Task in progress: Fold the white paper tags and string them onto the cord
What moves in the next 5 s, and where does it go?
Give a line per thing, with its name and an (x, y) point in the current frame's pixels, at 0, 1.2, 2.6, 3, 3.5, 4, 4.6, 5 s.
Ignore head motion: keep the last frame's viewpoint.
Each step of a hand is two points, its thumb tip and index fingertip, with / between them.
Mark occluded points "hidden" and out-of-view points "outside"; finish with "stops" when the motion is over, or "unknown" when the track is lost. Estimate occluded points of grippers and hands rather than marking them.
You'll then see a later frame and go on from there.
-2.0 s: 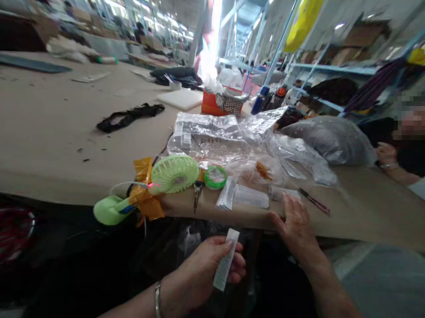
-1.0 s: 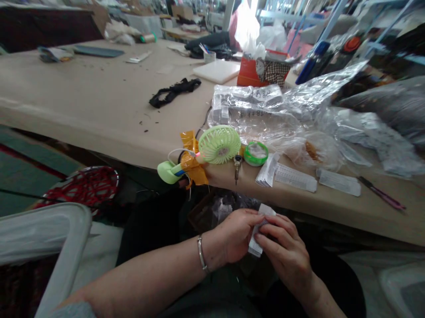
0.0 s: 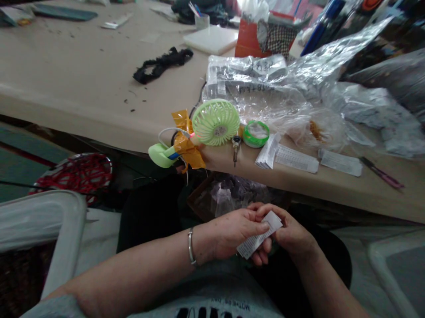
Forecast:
white paper tag bunch: (260, 235) (242, 222) (232, 174) (232, 173) (226, 178) hidden hidden hidden
white paper tag bunch: hidden hidden hidden hidden hidden (276, 150) (270, 166) (261, 192)
left hand: (276, 226)/(274, 239) (255, 210)/(254, 224) (229, 170)/(234, 180) (229, 168)/(233, 178) (226, 181)/(233, 183) (228, 197)/(232, 201) (261, 185)/(264, 195) (267, 181)/(270, 185)
right hand: (274, 235)/(260, 218) (253, 207)/(255, 209) (236, 171)/(236, 175) (237, 170)/(236, 172) (263, 162)/(259, 157) (283, 152)/(282, 153) (278, 185)/(272, 180) (281, 190)/(280, 175)

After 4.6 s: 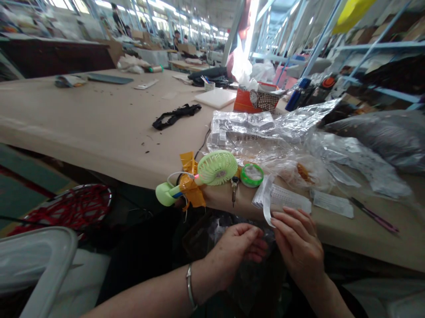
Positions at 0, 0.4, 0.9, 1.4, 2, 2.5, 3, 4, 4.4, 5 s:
white paper tag bunch: (268, 208) (261, 234) (262, 247) (268, 252) (260, 258) (259, 254) (258, 259) (256, 276) (251, 271) (236, 234)
left hand: (260, 228)/(264, 238) (266, 222)/(269, 227) (268, 230)/(274, 237) (280, 241)/(281, 244) (268, 241)/(271, 249) (272, 242)/(269, 246) (271, 243)/(268, 250) (272, 258)/(272, 274) (266, 256)/(266, 269) (240, 240)/(242, 250)
right hand: (277, 227)/(270, 222) (280, 233)/(277, 217) (293, 223)/(286, 219) (276, 265)/(267, 264) (329, 231)/(324, 223) (264, 265)/(255, 267) (262, 271)/(253, 271) (269, 259)/(262, 236) (264, 259)/(257, 239) (242, 231)/(243, 237)

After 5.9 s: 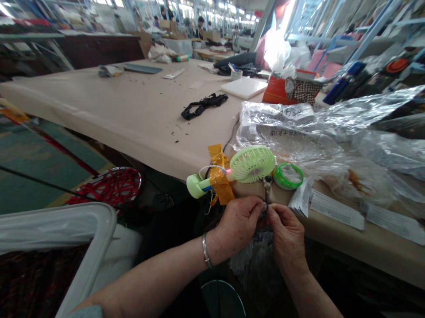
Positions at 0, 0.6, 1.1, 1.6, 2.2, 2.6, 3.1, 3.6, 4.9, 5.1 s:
white paper tag bunch: (264, 211) (262, 224) (248, 226) hidden hidden hidden hidden hidden hidden hidden
white paper tag bunch: hidden hidden hidden (306, 220) (308, 242) (302, 262) (303, 261) (301, 271) (292, 277) (290, 280)
left hand: (262, 206)/(262, 220) (260, 216)/(264, 228) (254, 228)/(257, 222) (309, 227)/(311, 246) (329, 236)/(317, 242) (320, 256)/(315, 261) (321, 253)/(323, 258) (322, 257)/(317, 264) (309, 265)/(307, 269) (304, 266)/(308, 276)
right hand: (268, 209)/(267, 211) (273, 226)/(269, 223) (308, 219)/(305, 209) (314, 239)/(312, 239) (311, 264)/(304, 261) (324, 224)/(323, 211) (330, 264)/(321, 261) (345, 267)/(341, 247) (300, 287)/(290, 288) (310, 291)/(309, 279)

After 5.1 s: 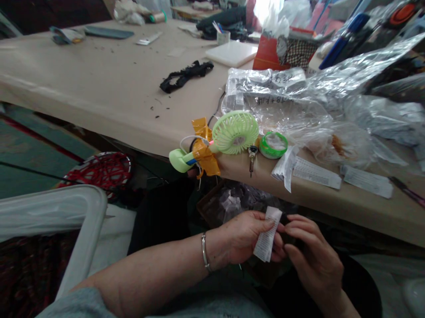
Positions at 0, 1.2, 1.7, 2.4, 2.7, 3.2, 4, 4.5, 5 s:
white paper tag bunch: (268, 234) (260, 239) (244, 225) (243, 187) (245, 181) (246, 180) hidden hidden hidden
white paper tag bunch: (289, 172) (289, 172) (289, 172) (289, 172) (289, 172) (289, 172) (289, 172) (289, 171) (286, 201)
left hand: (280, 222)/(283, 230) (278, 230)/(275, 241) (259, 213)/(259, 224) (246, 191)/(245, 201) (245, 177)/(244, 189) (244, 176)/(244, 187) (239, 203)/(246, 202) (266, 213)/(269, 222) (301, 198)/(296, 204)
right hand: (285, 241)/(284, 232) (273, 232)/(268, 213) (256, 207)/(259, 213) (250, 185)/(250, 190) (250, 179)/(248, 182) (251, 178)/(251, 180) (291, 195)/(295, 183) (290, 189)/(291, 191) (288, 227)/(284, 224)

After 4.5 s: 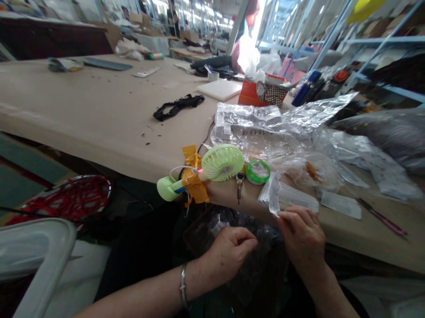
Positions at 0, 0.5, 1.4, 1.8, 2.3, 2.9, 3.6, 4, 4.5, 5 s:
white paper tag bunch: (274, 198) (274, 230) (271, 253) (274, 256) (268, 260) (270, 267) (264, 261) (269, 281) (263, 283) (257, 277)
left hand: (256, 244)/(259, 254) (286, 226)/(283, 232) (286, 242)/(288, 248) (291, 244)/(286, 248) (277, 243)/(279, 252) (285, 252)/(289, 259) (276, 245)/(276, 252) (286, 266)/(286, 287) (284, 270)/(277, 289) (277, 264)/(274, 279)
right hand: (277, 216)/(278, 218) (278, 258)/(273, 255) (291, 251)/(284, 251) (278, 268)/(270, 267) (323, 224)/(328, 208) (297, 265)/(289, 265) (273, 277)/(268, 267) (281, 287)/(263, 253) (271, 275)/(261, 250) (271, 261)/(267, 241)

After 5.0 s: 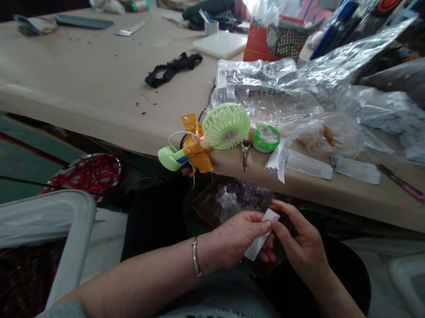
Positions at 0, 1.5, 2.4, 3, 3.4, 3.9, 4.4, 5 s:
white paper tag bunch: (262, 235) (253, 232) (239, 189) (238, 175) (239, 176) (236, 187) hidden hidden
white paper tag: (282, 163) (282, 163) (282, 163) (282, 163) (282, 163) (282, 163) (280, 164) (259, 208)
left hand: (282, 224)/(278, 237) (273, 218)/(271, 231) (239, 192)/(242, 199) (237, 171)/(235, 185) (237, 171)/(237, 186) (234, 185)/(240, 190) (254, 202)/(256, 208) (271, 198)/(271, 201)
right hand: (276, 222)/(272, 205) (266, 228)/(264, 206) (242, 186)/(244, 191) (243, 174)/(243, 177) (245, 174)/(245, 176) (265, 201)/(264, 195) (285, 186)/(283, 186) (294, 184)/(301, 167)

